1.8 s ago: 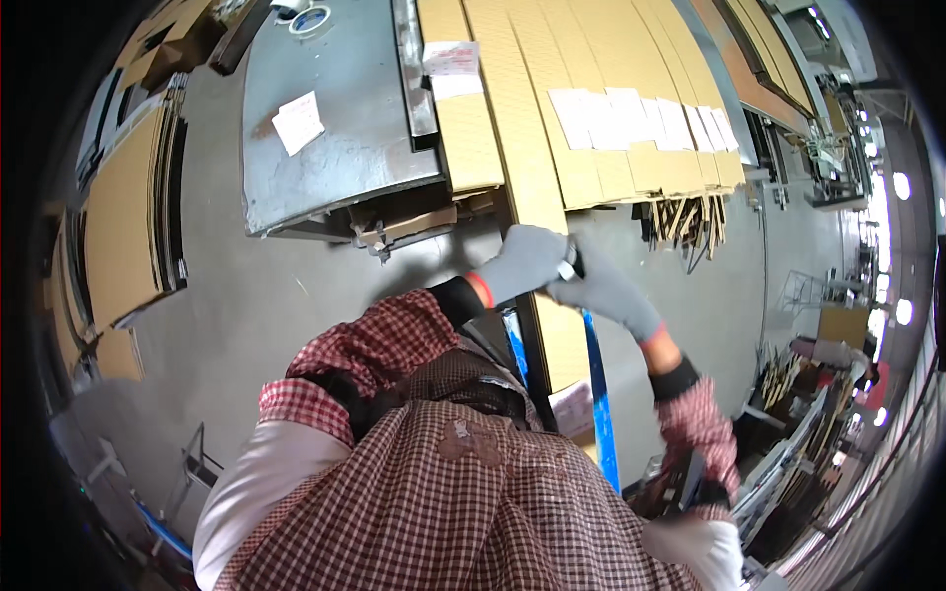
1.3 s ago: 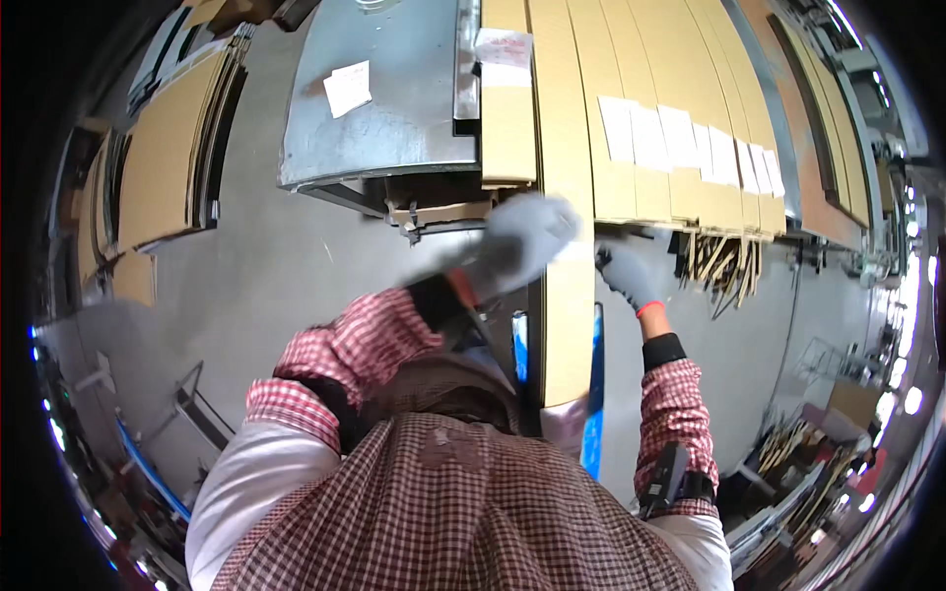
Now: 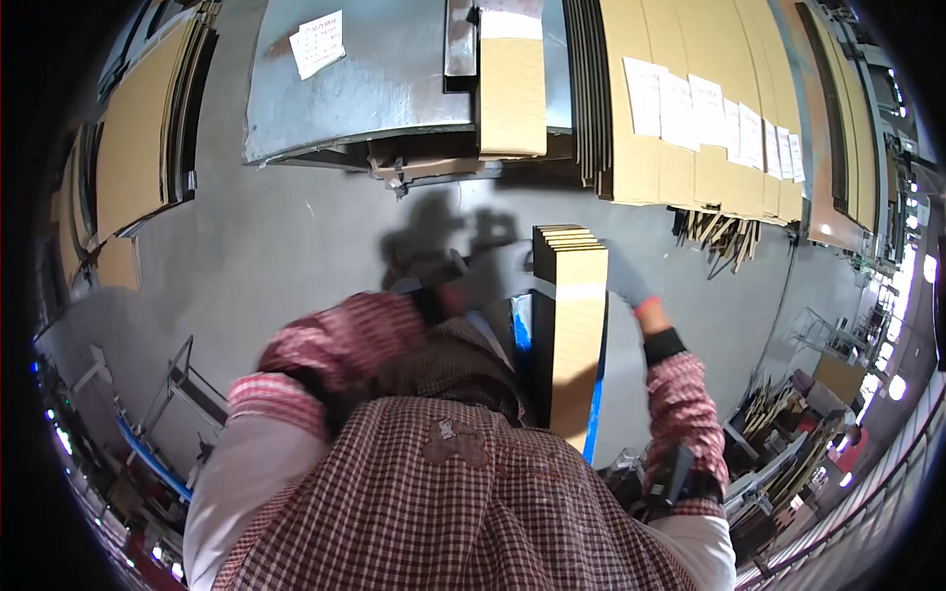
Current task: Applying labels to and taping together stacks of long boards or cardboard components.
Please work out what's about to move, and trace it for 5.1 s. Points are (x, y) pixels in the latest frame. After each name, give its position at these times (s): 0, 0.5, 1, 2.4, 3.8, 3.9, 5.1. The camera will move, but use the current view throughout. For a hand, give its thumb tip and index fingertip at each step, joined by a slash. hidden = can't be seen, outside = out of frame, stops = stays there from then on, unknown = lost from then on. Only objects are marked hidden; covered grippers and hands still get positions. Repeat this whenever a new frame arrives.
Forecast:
bundle of long cardboard strips: (571, 384) (560, 409) (572, 390) (590, 519) (792, 315) (820, 225) outside
roll of white tape: hidden (501, 265) (616, 306) hidden hidden hidden (583, 195)
left hand: (527, 279)/(526, 257) (507, 275)/(514, 265) (596, 300)/(600, 287) (406, 357)/(456, 309) (648, 228)/(724, 269) (671, 94)/(740, 145) outside
right hand: (600, 264)/(593, 255) (552, 310)/(603, 264) (592, 322)/(601, 289) (521, 480)/(533, 467) (748, 565)/(749, 587) (739, 558)/(739, 579) (502, 178)/(542, 157)

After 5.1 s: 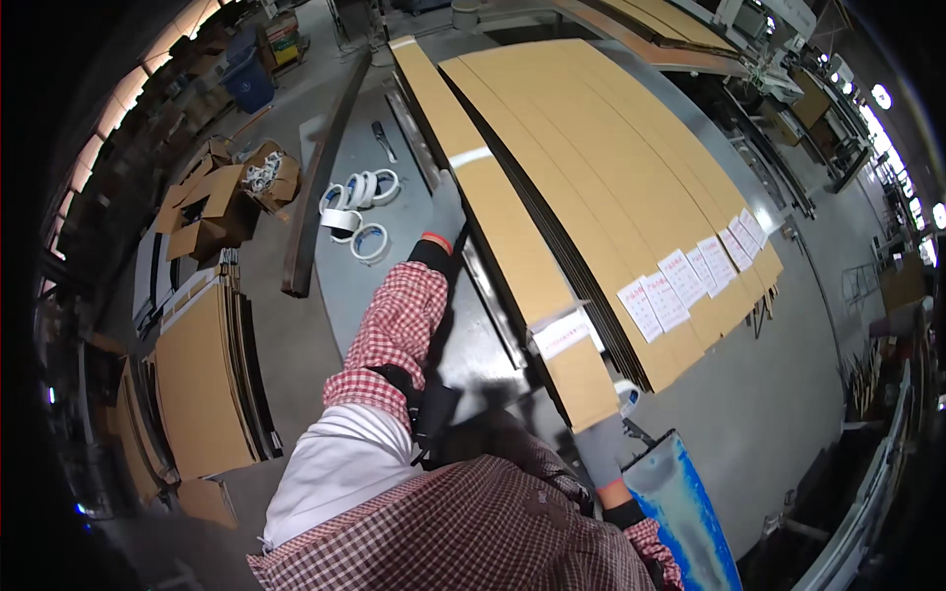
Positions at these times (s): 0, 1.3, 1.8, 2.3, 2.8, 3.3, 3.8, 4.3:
bundle of long cardboard strips: (488, 199) (537, 240) stops
bundle of long cardboard strips: (554, 199) (554, 199) (552, 215) (567, 257) (612, 308) (610, 300) (610, 300) (616, 306)
roll of white tape: (627, 394) (723, 388) (686, 294) (685, 281) (703, 407) (694, 454) (654, 451) (624, 447)
left hand: (450, 168)/(474, 168) (631, 391)/(608, 374) (617, 331)/(605, 316) (639, 367)/(606, 340) (667, 447)/(653, 417) (681, 483)/(674, 437) (610, 427)/(609, 419) (631, 449)/(632, 431)
right hand: (571, 412)/(590, 384) (721, 390)/(717, 388) (673, 321)/(670, 318) (672, 304)/(670, 303) (694, 434)/(688, 428) (703, 481)/(673, 482) (651, 401)/(642, 399) (656, 440)/(682, 398)

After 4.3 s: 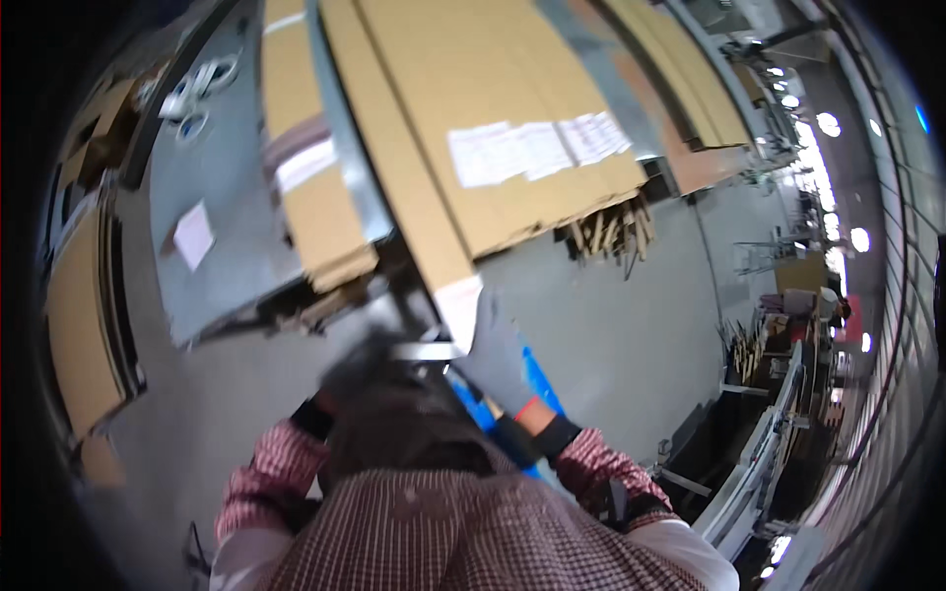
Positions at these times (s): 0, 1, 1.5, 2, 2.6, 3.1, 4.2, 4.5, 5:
bundle of long cardboard strips: (402, 170) (425, 197) (414, 208) (482, 304) (479, 304) (462, 302) (482, 328) (527, 409) (526, 402)
left hand: (428, 354)/(433, 333) (499, 313)/(490, 316) (466, 285)/(441, 268) (493, 318)/(452, 282) (424, 348)/(429, 333) (420, 361)/(426, 351) (477, 336)/(468, 311) (482, 335)/(469, 319) (437, 358)/(428, 343)
right hand: (458, 345)/(492, 296) (483, 294)/(484, 290) (525, 276)/(523, 270) (515, 312)/(511, 308) (520, 308)/(511, 300) (477, 359)/(501, 298) (501, 322)/(495, 316) (515, 326)/(509, 321) (496, 311)/(485, 305)

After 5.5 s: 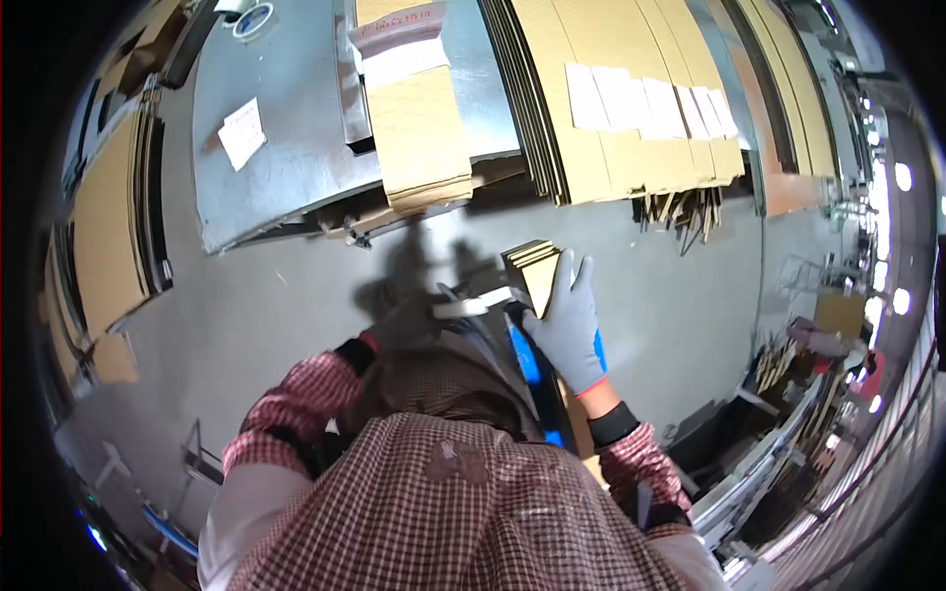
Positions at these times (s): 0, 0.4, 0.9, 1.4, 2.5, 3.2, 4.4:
bundle of long cardboard strips: (573, 406) (579, 382) (597, 380) (583, 483) (465, 507) (710, 500) (593, 521)
roll of white tape: (458, 309) (605, 288) (564, 407) (529, 486) hidden hidden hidden
left hand: (465, 315)/(478, 304) (574, 298)/(576, 277) (586, 298)/(580, 284) (469, 355)/(526, 326) (417, 504)/(444, 493) (664, 480)/(684, 480) (463, 456)/(471, 423)
right hand: (529, 306)/(574, 250) (603, 316)/(609, 278) (616, 268)/(613, 268) (556, 489)/(550, 465) (461, 489)/(501, 456) outside (621, 502)/(642, 484)

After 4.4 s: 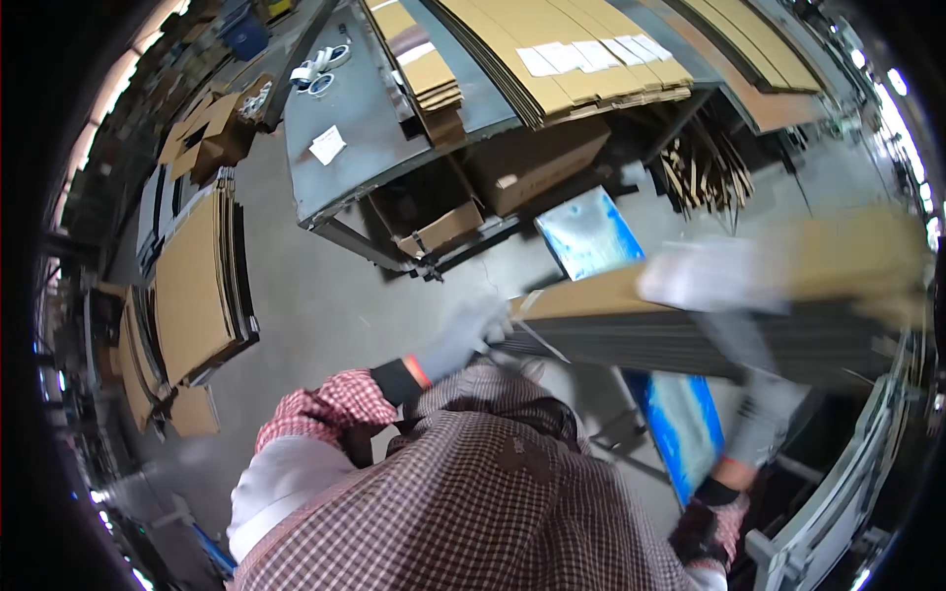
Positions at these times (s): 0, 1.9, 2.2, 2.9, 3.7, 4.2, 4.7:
bundle of long cardboard strips: (650, 318) (577, 153) (716, 116) (441, 20) (453, 47) stops
bundle of long cardboard strips: (503, 37) (503, 37) (503, 37) (503, 37) (503, 37) (510, 6) (509, 28)
roll of white tape: hidden hidden hidden (539, 167) (638, 212) (598, 66) (577, 59)
left hand: (506, 316)/(517, 302) (590, 222)/(623, 206) (613, 100)/(693, 115) (463, 236)/(477, 247) (535, 84)/(505, 83) (519, 90)/(516, 99) (540, 111)/(515, 110)
right hand: (710, 372)/(728, 349) (884, 394)/(906, 345) (836, 468)/(849, 441) (493, 182)/(515, 156) (620, 214)/(628, 225) (586, 79)/(583, 78) (567, 77)/(567, 77)

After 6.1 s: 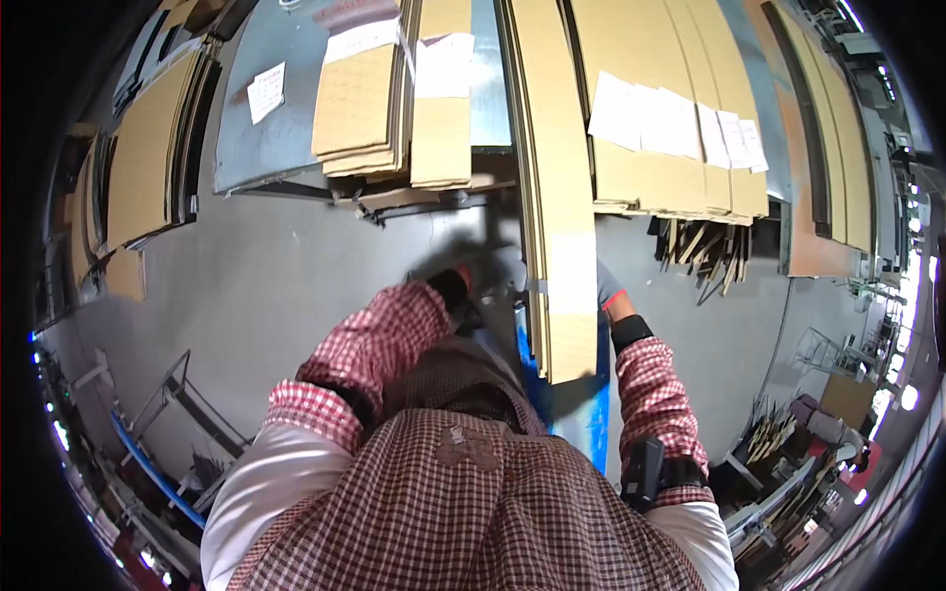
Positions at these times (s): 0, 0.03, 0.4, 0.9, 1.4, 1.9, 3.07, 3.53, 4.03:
bundle of long cardboard strips: (559, 155) (559, 155) (566, 160) (566, 149) (573, 146) (590, 228) (570, 260) (569, 263) (572, 274)
roll of white tape: hidden hidden (491, 270) (625, 300) hidden hidden (486, 296) (609, 289) hidden
left hand: (533, 275)/(532, 281) (532, 282)/(526, 290) (518, 289)/(521, 285) (602, 301)/(596, 284) (616, 305)/(609, 300) (576, 260)/(533, 224) (509, 303)/(517, 295) (593, 312)/(593, 278) (569, 289)/(559, 251)
right hand: (569, 270)/(559, 260) (565, 265)/(555, 254) (554, 299)/(608, 261) (631, 316)/(640, 276) (621, 279)/(625, 279) (593, 293)/(593, 288) (549, 320)/(597, 273) (606, 308)/(612, 294) (594, 259)/(596, 260)

